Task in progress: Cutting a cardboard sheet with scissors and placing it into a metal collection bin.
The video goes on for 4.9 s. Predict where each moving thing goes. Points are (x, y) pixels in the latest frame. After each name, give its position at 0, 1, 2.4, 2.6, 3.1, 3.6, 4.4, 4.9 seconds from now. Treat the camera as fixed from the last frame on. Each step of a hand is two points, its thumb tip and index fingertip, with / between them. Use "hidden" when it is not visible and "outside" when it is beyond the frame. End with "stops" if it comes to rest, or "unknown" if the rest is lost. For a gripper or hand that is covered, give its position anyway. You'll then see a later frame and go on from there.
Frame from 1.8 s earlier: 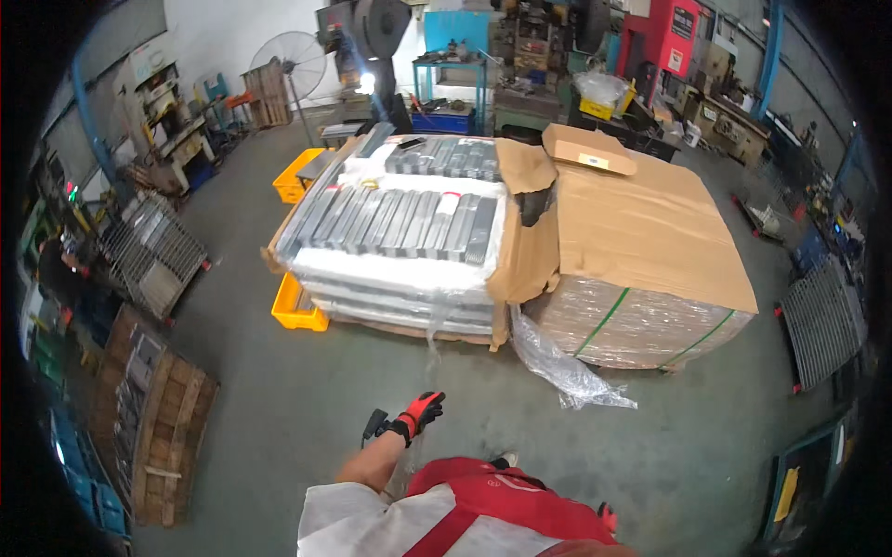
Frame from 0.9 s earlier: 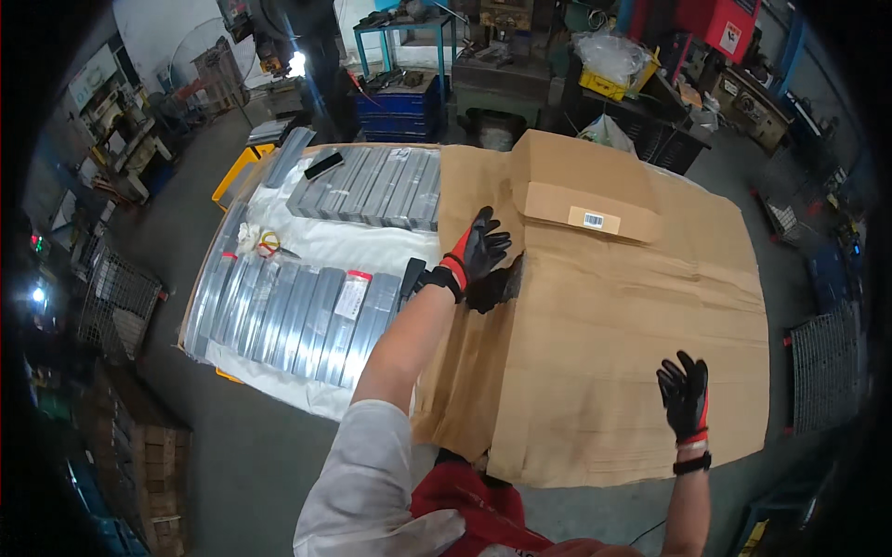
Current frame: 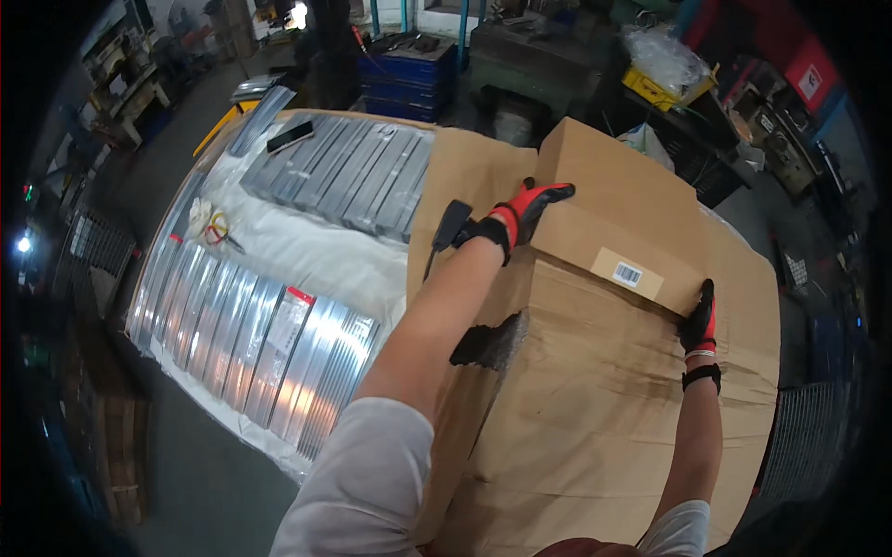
large creased cardboard sheet: (606, 397) (582, 359) (610, 377) (611, 417) (618, 438) (627, 396) (678, 461) outside
small folded cardboard piece with barcode label: (617, 216) (389, 172) (294, 291) (294, 291) (294, 291) (294, 291) hidden hidden
left hand: (567, 188)/(575, 194) (273, 254)/(300, 240) (486, 543)/(493, 536) outside outside/(535, 533) (482, 512)/(507, 490) (532, 454)/(550, 448) outside
right hand: (711, 284)/(696, 279) (611, 532)/(629, 530) outside outside outside (533, 530)/(567, 508) outside unknown

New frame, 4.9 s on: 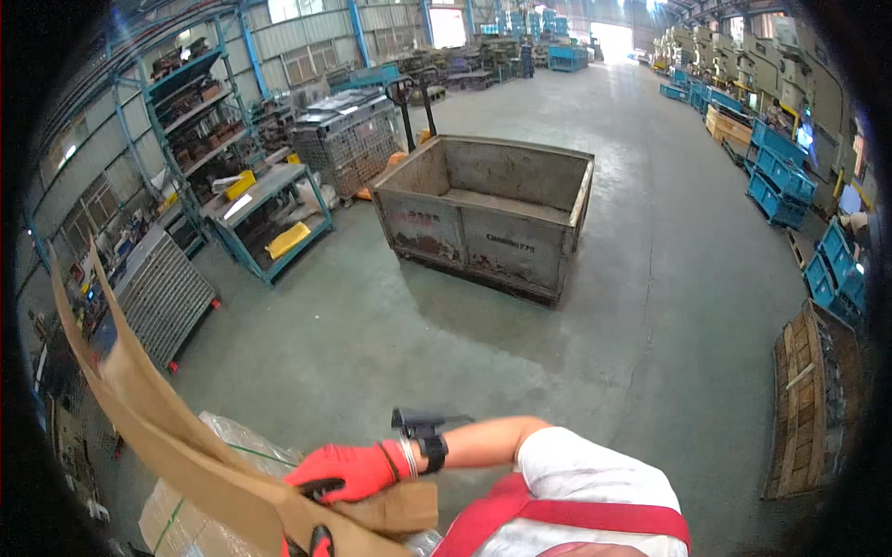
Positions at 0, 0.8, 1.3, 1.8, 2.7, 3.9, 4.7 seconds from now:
large creased cardboard sheet: (195, 453) (452, 130) (496, 155) (529, 185) (500, 233) (482, 250) (484, 258)
left hand: outside/(318, 539) (507, 142)/(506, 128) (528, 192)/(521, 190) (542, 223)/(544, 236) (466, 248)/(468, 253) (428, 261)/(421, 263) (450, 280)/(453, 275)
right hand: (327, 502)/(285, 477) (518, 129)/(506, 116) (530, 139)/(518, 132) (575, 177)/(576, 161) (545, 257)/(554, 248) (498, 288)/(502, 291) (499, 254)/(503, 253)

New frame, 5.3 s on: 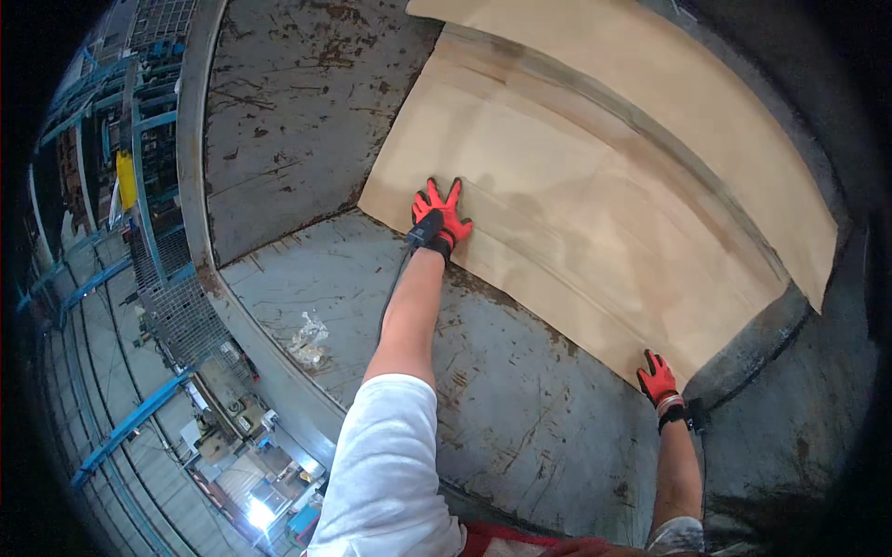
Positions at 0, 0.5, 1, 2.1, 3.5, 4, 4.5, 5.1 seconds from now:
large creased cardboard sheet: (599, 174) (622, 184) (653, 282) stops
left hand: (470, 227)/(461, 183) (465, 225)/(460, 177) (605, 318)/(595, 285) (723, 555)/(722, 546) unknown
right hand: (638, 371)/(649, 350) (617, 353)/(629, 332) outside outside (830, 440)/(829, 436) unknown

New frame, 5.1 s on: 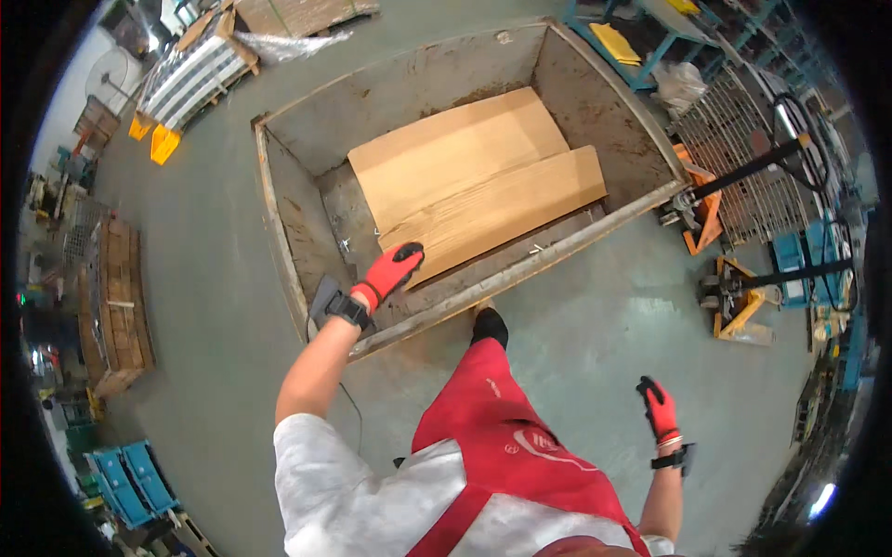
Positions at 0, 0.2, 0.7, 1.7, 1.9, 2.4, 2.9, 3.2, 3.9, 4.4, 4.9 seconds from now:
large creased cardboard sheet: (474, 181) (474, 181) (474, 181) (484, 202) (484, 214) (477, 221) (493, 222) (484, 212) (479, 203) (491, 211) (486, 206)
left hand: (421, 257)/(422, 252) (432, 234)/(427, 233) (457, 222)/(434, 213) (513, 293)/(511, 284) (511, 296)/(511, 291) (489, 267)/(487, 257) (522, 295)/(526, 286) (521, 297)/(523, 292) (488, 266)/(476, 247) (513, 266)/(510, 243) (507, 242)/(497, 218)
right hand: (647, 391)/(645, 380) (691, 312)/(687, 300) (650, 186)/(641, 170) (585, 243)/(564, 227) (577, 256)/(559, 244) (549, 237)/(549, 236) (548, 243)/(547, 235) (563, 268)/(564, 268) (564, 258)/(564, 250) (561, 252)/(565, 244) (573, 263)/(576, 239)

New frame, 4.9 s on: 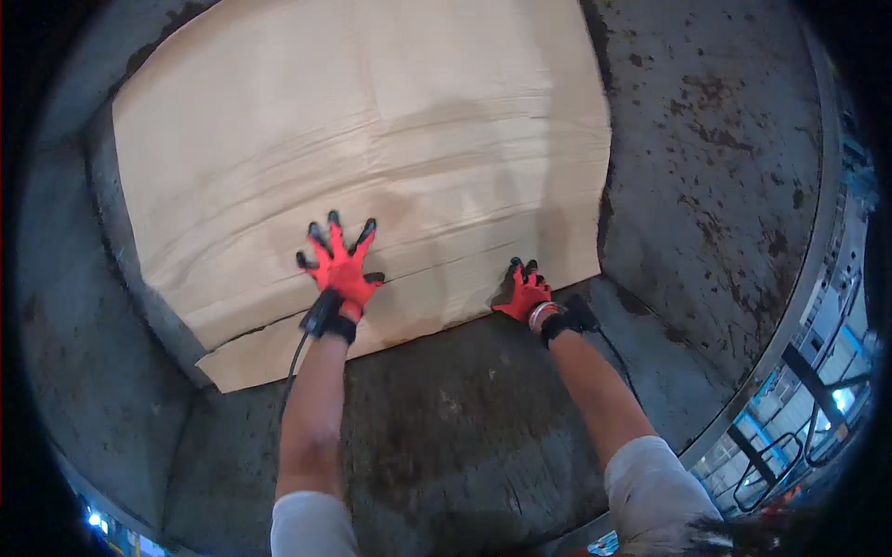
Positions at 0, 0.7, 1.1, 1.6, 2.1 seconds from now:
large creased cardboard sheet: (369, 160) (329, 193) (347, 200) (366, 198) (348, 165)
left hand: (382, 281)/(372, 226) (296, 338)/(259, 324) (296, 347)/(263, 331) (333, 343)/(309, 329) (372, 378)/(347, 361)
right hand: (496, 309)/(521, 262) (498, 307)/(529, 257) (507, 287)/(529, 253) (489, 297)/(501, 275) (486, 340)/(498, 320)

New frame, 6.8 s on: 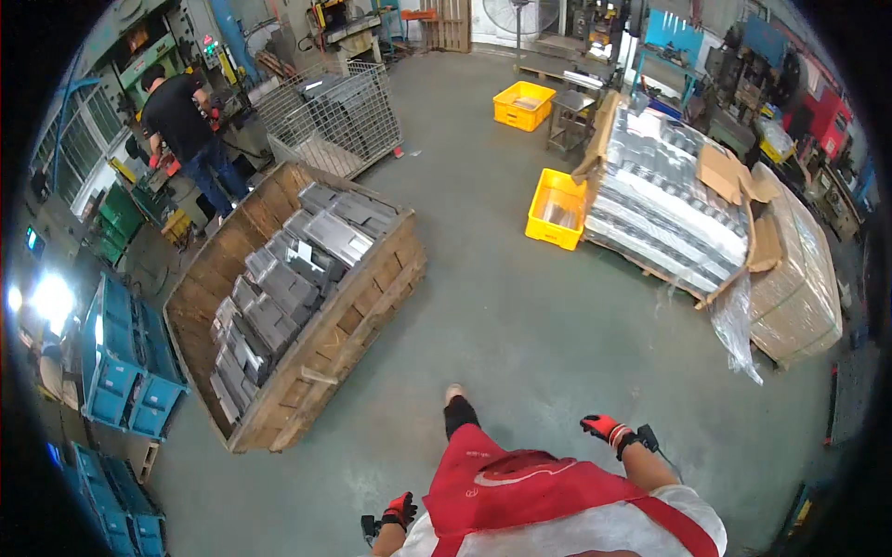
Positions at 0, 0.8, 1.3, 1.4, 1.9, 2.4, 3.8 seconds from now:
long cardboard side panel: (599, 136) (599, 136) (599, 136) (599, 136) (599, 132) (593, 134) (597, 114)
left hand: (414, 493)/(415, 496) (399, 289)/(403, 297) (399, 182)/(398, 189) (404, 159)/(403, 165) (462, 124)/(459, 131) (500, 105)/(498, 110) (604, 115)/(608, 120)
right hand: (582, 427)/(582, 428) (551, 276)/(551, 287) (567, 208)/(571, 216) (582, 209)/(586, 219) (603, 210)/(601, 219) (588, 221)/(583, 227) (577, 160)/(569, 165)

